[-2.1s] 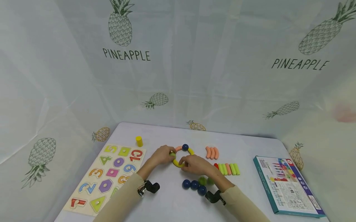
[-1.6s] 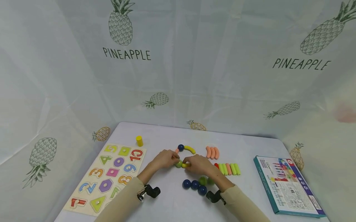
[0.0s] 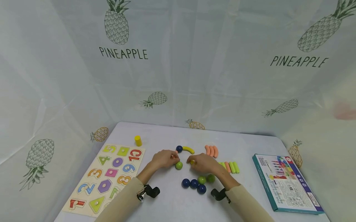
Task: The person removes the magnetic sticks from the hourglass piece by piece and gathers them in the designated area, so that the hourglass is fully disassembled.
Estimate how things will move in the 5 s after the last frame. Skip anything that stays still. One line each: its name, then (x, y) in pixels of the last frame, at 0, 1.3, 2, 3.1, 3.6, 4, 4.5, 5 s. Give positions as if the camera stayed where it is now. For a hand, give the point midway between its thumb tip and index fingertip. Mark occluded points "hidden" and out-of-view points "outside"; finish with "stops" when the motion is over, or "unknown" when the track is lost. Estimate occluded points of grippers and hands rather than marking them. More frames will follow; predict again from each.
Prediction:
yellow curved magnetic stick: (192, 162) (223, 148) (221, 150) stops
green magnetic ball: (179, 165) (179, 165) (179, 165) (182, 165) (185, 163) (187, 162) (188, 164) (190, 168)
pink curved magnetic stick: (175, 156) (175, 157) (176, 155) (176, 158) (177, 160) (180, 161) stops
yellow curved magnetic stick: (189, 149) (188, 149) (188, 149) (187, 148) (182, 145) (182, 145) (181, 146) (178, 145)
right hand: (192, 167) (228, 149) (225, 151) (224, 152) (210, 149) (190, 164) (187, 167) (189, 171)

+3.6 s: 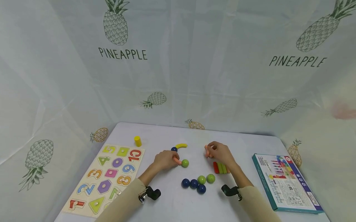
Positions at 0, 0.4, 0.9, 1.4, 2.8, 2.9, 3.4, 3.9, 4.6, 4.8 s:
green magnetic ball: (185, 163) (187, 163) (187, 164) (190, 168) (189, 175) stops
pink curved magnetic stick: (177, 160) (180, 161) (180, 163) (180, 162) (183, 162) (185, 162) (189, 161) (191, 163) (198, 154) (213, 147)
dark blue magnetic ball: (174, 149) (175, 150) (176, 150) hidden (177, 156) (179, 158) (182, 159) stops
right hand: (209, 149) (189, 164) (186, 167) (189, 171) (188, 168) (188, 166) (190, 163) (191, 165) (201, 159) (214, 151)

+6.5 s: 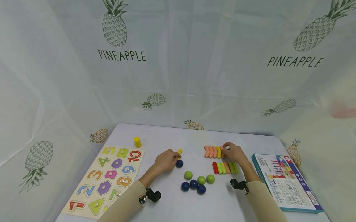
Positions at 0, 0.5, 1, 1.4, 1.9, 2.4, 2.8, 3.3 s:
dark blue magnetic ball: (179, 163) (178, 162) (177, 161) (179, 159) (182, 157) (178, 161) (176, 168) (178, 174)
yellow curved magnetic stick: (179, 153) (182, 154) (186, 159) (187, 158) (191, 157) (207, 145) (227, 144) (227, 151)
left hand: (180, 161) (183, 162) (182, 163) (184, 162) (187, 160) (182, 164) (180, 170) (182, 175)
right hand: (226, 151) (216, 145) (193, 159) (189, 162) (192, 161) (209, 148) (228, 147) (231, 151)

